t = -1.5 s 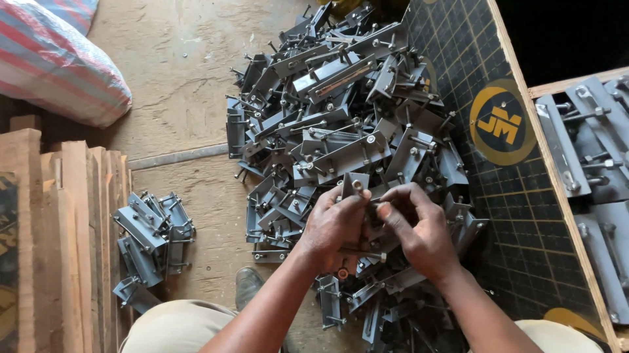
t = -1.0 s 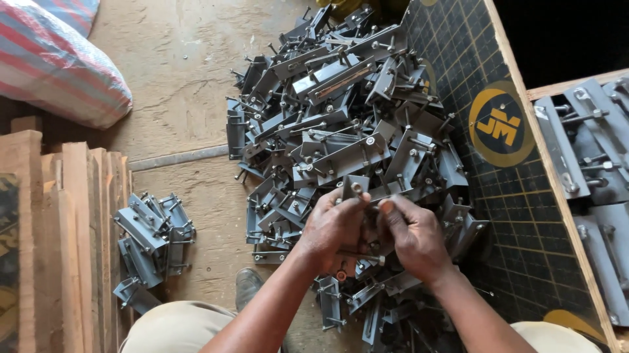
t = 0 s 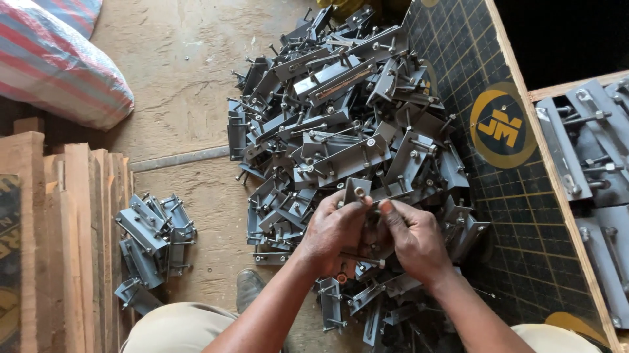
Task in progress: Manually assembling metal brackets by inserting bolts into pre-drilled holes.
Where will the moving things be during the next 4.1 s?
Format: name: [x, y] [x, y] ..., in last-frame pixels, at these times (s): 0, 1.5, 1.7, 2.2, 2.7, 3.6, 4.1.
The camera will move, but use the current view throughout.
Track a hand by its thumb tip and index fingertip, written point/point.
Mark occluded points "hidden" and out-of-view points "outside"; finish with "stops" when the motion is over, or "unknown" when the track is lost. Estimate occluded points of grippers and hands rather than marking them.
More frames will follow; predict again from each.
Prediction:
grey metal angle bracket with bolts: [353, 227] [338, 223] [335, 221] [336, 221] [338, 222] [338, 221] [338, 206]
left hand: [373, 195]/[371, 203] [342, 183]/[337, 195] [335, 183]/[341, 193] [336, 182]/[345, 192] [341, 184]/[347, 192] [342, 182]/[342, 192] [354, 195]/[341, 193]
right hand: [377, 199]/[371, 229] [368, 226]/[356, 237] [358, 240]/[365, 230] [357, 232]/[365, 235] [356, 229]/[371, 246] [356, 221]/[372, 247] [378, 208]/[383, 203]

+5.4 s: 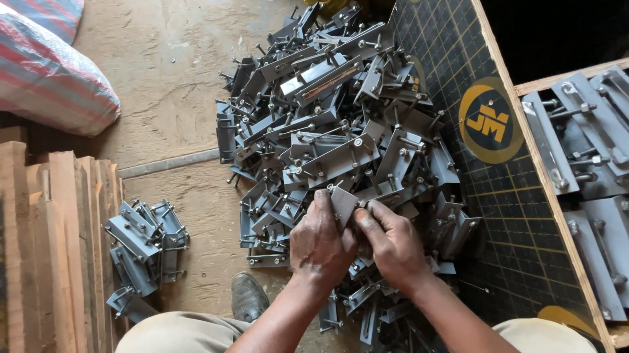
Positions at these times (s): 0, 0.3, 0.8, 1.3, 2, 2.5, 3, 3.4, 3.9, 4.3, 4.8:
grey metal angle bracket with bolts: [341, 214] [347, 217] [349, 216] [345, 215] [347, 214] [352, 216] [352, 214] [352, 214] [357, 214] [336, 207] [324, 199]
left hand: [345, 223]/[329, 203] [352, 221]/[335, 207] [358, 226]/[337, 210] [358, 219]/[333, 211] [365, 215]/[335, 211] [364, 216]/[340, 205] [367, 215]/[340, 206] [364, 211]/[340, 207] [365, 219]/[344, 200] [316, 175]/[333, 182] [296, 166]/[316, 174]
right hand: [361, 213]/[368, 199] [373, 205]/[356, 210] [371, 197]/[373, 224] [364, 206]/[362, 221] [365, 203]/[363, 218] [373, 200]/[356, 202] [373, 196]/[371, 225] [370, 200]/[366, 214] [379, 196]/[371, 202] [377, 199]/[365, 209] [352, 232]/[346, 230]

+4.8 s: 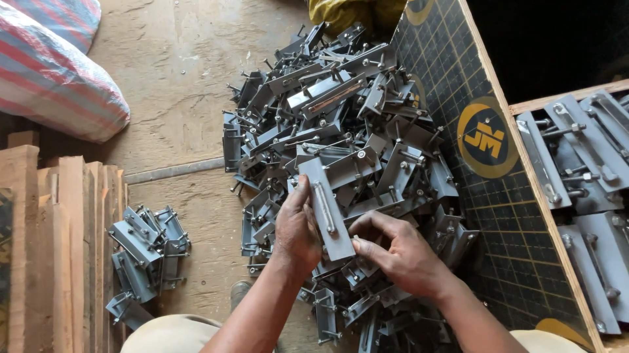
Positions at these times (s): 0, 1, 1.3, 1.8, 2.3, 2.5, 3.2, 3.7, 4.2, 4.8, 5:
grey metal angle bracket with bolts: [326, 209] [326, 218] [320, 216] [318, 216] [322, 215] [328, 219] [322, 215] [322, 215] [330, 218] [325, 216] [333, 222]
left hand: [301, 177]/[319, 185] [311, 183]/[322, 187] [299, 182]/[316, 191] [297, 183]/[315, 192] [301, 181]/[316, 185] [315, 181]/[323, 186] [301, 180]/[315, 179] [300, 179]/[317, 186] [313, 182]/[325, 184] [306, 181]/[322, 186] [321, 186]/[330, 187]
right hand: [353, 241]/[347, 240] [348, 236]/[335, 254] [348, 245]/[344, 251] [348, 241]/[339, 242] [346, 238]/[349, 253] [345, 235]/[347, 266] [345, 239]/[345, 251] [346, 242]/[347, 255] [352, 235]/[336, 258] [351, 240]/[349, 257] [349, 236]/[363, 268]

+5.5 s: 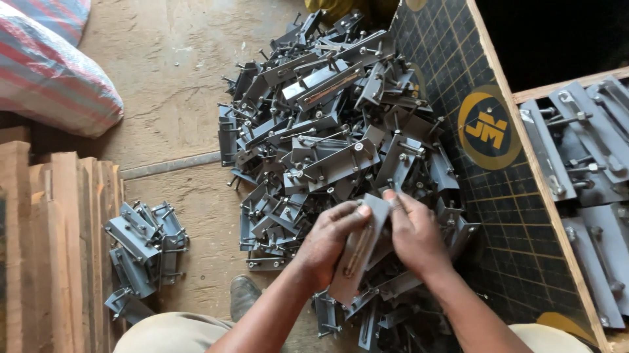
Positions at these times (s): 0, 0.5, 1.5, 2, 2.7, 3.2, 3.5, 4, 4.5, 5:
grey metal angle bracket with bolts: [359, 248] [344, 223] [79, 253] [112, 260] [122, 271] stops
grey metal angle bracket with bolts: [326, 313] [326, 313] [326, 313] [326, 313] [326, 313] [324, 307] [330, 297] [358, 260] [361, 254] [327, 238]
left hand: [370, 208]/[372, 211] [339, 199]/[342, 174] [118, 262]/[86, 249] [133, 270]/[116, 261] [153, 207]/[182, 201] [221, 192]/[245, 195] [234, 184]/[247, 195] [346, 227]/[381, 254] [364, 250]/[375, 246] [331, 215]/[338, 216]
right hand: [389, 195]/[376, 211] [354, 210]/[348, 203] [127, 277]/[115, 239] [116, 290]/[111, 267] [322, 303]/[326, 287] [308, 307]/[340, 307] [316, 311]/[338, 301] [349, 267]/[367, 228] [351, 289]/[361, 206] [356, 240]/[355, 215]

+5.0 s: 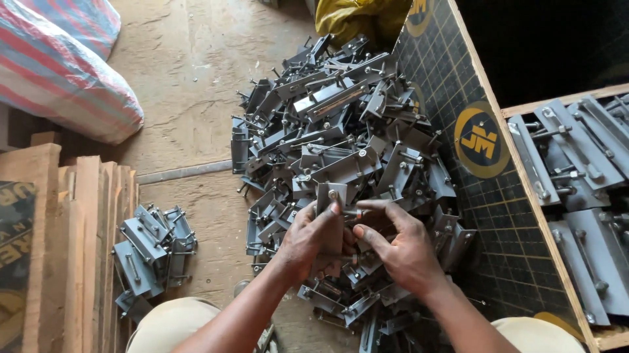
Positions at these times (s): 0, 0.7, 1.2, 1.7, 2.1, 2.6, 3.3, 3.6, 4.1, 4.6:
grey metal angle bracket with bolts: [331, 227] [336, 227] [335, 226] [336, 225] [318, 221] [317, 220] [316, 221] [316, 220] [321, 224] [321, 224]
left hand: [336, 206]/[341, 210] [344, 212]/[352, 214] [342, 209]/[348, 211] [346, 211]/[352, 208] [314, 193]/[324, 197] [316, 190]/[315, 201] [315, 192]/[314, 203] [315, 191]/[313, 204] [323, 197]/[315, 199] [325, 196]/[329, 201]
right hand: [358, 230]/[357, 208] [364, 215]/[368, 206] [368, 212]/[358, 229] [368, 211]/[372, 205] [344, 252]/[346, 245] [354, 236]/[352, 239] [342, 251]/[342, 242] [338, 253]/[345, 240] [341, 240]/[331, 250] [358, 219]/[350, 242]

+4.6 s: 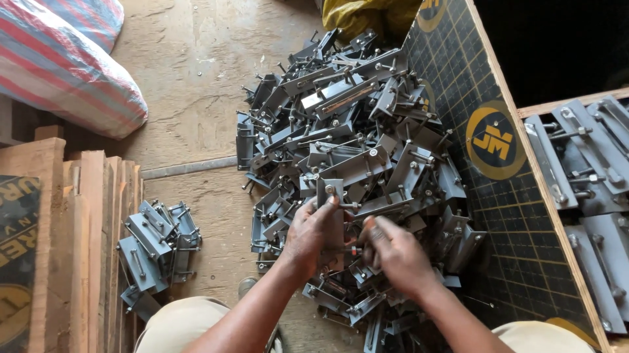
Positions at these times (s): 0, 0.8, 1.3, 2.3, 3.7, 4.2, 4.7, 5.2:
grey metal angle bracket with bolts: [331, 226] [352, 240] [348, 255] [346, 251] [342, 250] [321, 225] stops
left hand: [335, 197]/[339, 201] [347, 211]/[354, 221] [343, 205]/[357, 226] [344, 202]/[356, 223] [333, 199]/[348, 225] [320, 187]/[320, 195] [340, 204]/[326, 192] [328, 197]/[320, 192]
right hand: [369, 221]/[360, 243] [373, 220]/[371, 216] [391, 207]/[370, 230] [380, 220]/[367, 244] [385, 211]/[367, 237] [343, 264]/[343, 261] [351, 254]/[352, 255] [347, 252]/[348, 256]

